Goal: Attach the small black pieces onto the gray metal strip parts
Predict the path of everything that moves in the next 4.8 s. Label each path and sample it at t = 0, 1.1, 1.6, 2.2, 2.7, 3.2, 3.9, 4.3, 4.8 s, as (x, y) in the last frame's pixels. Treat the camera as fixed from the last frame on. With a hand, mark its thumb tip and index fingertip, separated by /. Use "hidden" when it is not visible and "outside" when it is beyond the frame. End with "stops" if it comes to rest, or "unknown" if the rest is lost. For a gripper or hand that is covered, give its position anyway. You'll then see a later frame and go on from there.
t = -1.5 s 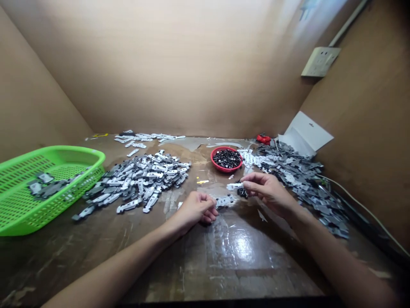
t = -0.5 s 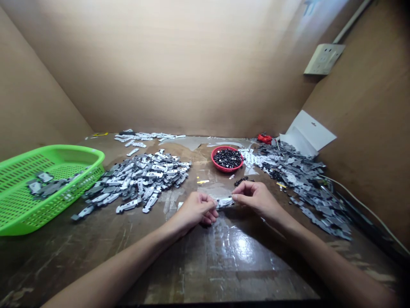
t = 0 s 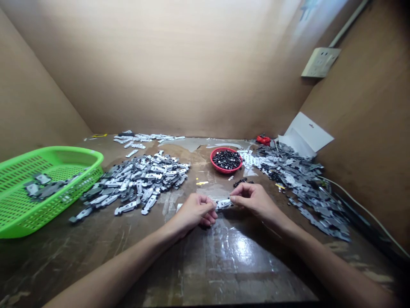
right hand: (232, 199)/(233, 199) (234, 193)/(231, 197) (236, 194)/(237, 204) (234, 195)/(235, 205) (231, 199)/(228, 206) (226, 201)/(228, 208) stops

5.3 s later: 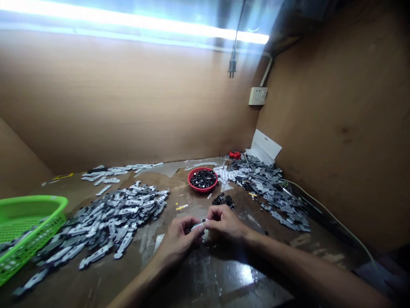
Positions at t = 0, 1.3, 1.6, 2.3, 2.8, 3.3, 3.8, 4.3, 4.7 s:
left hand: (204, 226)/(205, 231) (181, 217)/(187, 211) (183, 217)/(187, 211) (195, 220)/(192, 222) (195, 221)/(192, 225) (195, 225)/(194, 227) (196, 226)/(194, 225) (195, 223)/(194, 232) (193, 222)/(191, 230)
right hand: (204, 225)/(209, 226) (248, 172)/(248, 172) (254, 171)/(253, 171) (216, 201)/(211, 197) (218, 199)/(216, 199) (207, 222)/(206, 222) (210, 211)/(213, 217) (209, 213)/(215, 221) (222, 210)/(220, 209)

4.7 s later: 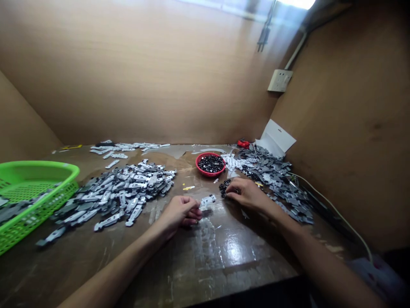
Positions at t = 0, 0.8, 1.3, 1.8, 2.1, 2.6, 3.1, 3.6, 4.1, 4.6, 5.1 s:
white slotted strip: hidden hidden hidden hidden hidden hidden hidden hidden (218, 184) (210, 203) (208, 203)
right hand: (231, 194)/(228, 193) (230, 186)/(231, 191) (212, 204)/(212, 204) (212, 211)/(207, 209) (242, 167)/(238, 165) (234, 167)/(233, 168) (242, 174)/(238, 176) (244, 178)/(241, 176) (225, 182)/(223, 179) (217, 199)/(219, 197) (215, 199)/(215, 198)

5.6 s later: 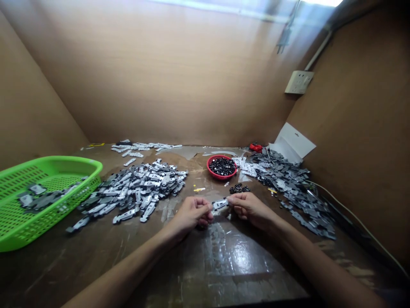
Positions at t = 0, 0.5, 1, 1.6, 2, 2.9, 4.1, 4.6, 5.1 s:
left hand: (215, 205)/(212, 211) (216, 203)/(212, 208) (219, 207)/(218, 210) (223, 209)/(223, 210) (224, 210)/(223, 212) (227, 215)/(226, 223) (202, 196)/(211, 193) (211, 201)/(219, 201) (221, 206)/(217, 202)
right hand: (230, 199)/(229, 205) (227, 200)/(232, 206) (223, 207)/(224, 212) (223, 205)/(224, 205) (226, 202)/(227, 209) (225, 207)/(228, 212) (284, 169)/(282, 168) (285, 172)/(283, 172) (223, 200)/(222, 194)

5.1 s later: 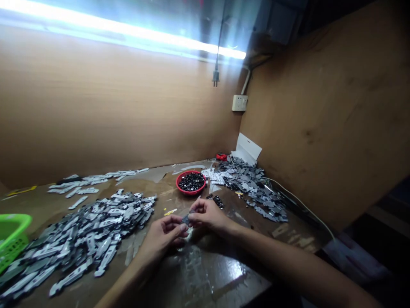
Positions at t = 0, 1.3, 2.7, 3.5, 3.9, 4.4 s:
gray metal strip: (186, 220) (189, 224) (194, 227) (189, 226) (185, 232) (183, 232)
left hand: (188, 225)/(186, 222) (185, 227)/(188, 228) (189, 228)/(188, 231) (185, 229)/(183, 236) (186, 234)/(185, 241) (186, 233)/(185, 241)
right hand: (191, 218)/(191, 213) (212, 199)/(213, 200) (201, 216)/(208, 222) (223, 196)/(222, 196) (194, 234)/(191, 233) (192, 239)/(190, 239)

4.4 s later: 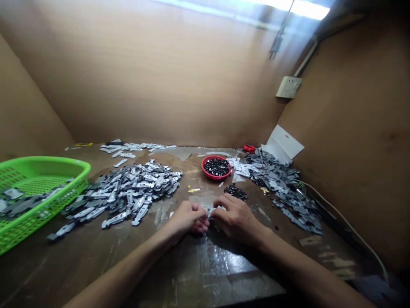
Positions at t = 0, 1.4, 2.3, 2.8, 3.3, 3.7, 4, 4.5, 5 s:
white slotted strip: hidden (236, 181) (217, 205) (216, 208) (216, 205) stops
left hand: (211, 212)/(208, 219) (211, 212)/(208, 218) (211, 212)/(208, 217) (211, 212)/(208, 218) (210, 209)/(208, 214) (211, 207)/(208, 213) (211, 206)/(207, 212) (215, 206)/(213, 208) (211, 201)/(210, 203)
right hand: (216, 219)/(214, 219) (242, 178)/(240, 178) (224, 199)/(225, 200) (222, 201)/(222, 201) (225, 198)/(222, 196) (225, 200)/(228, 206) (223, 199)/(228, 206) (220, 202)/(219, 209) (223, 200)/(221, 203)

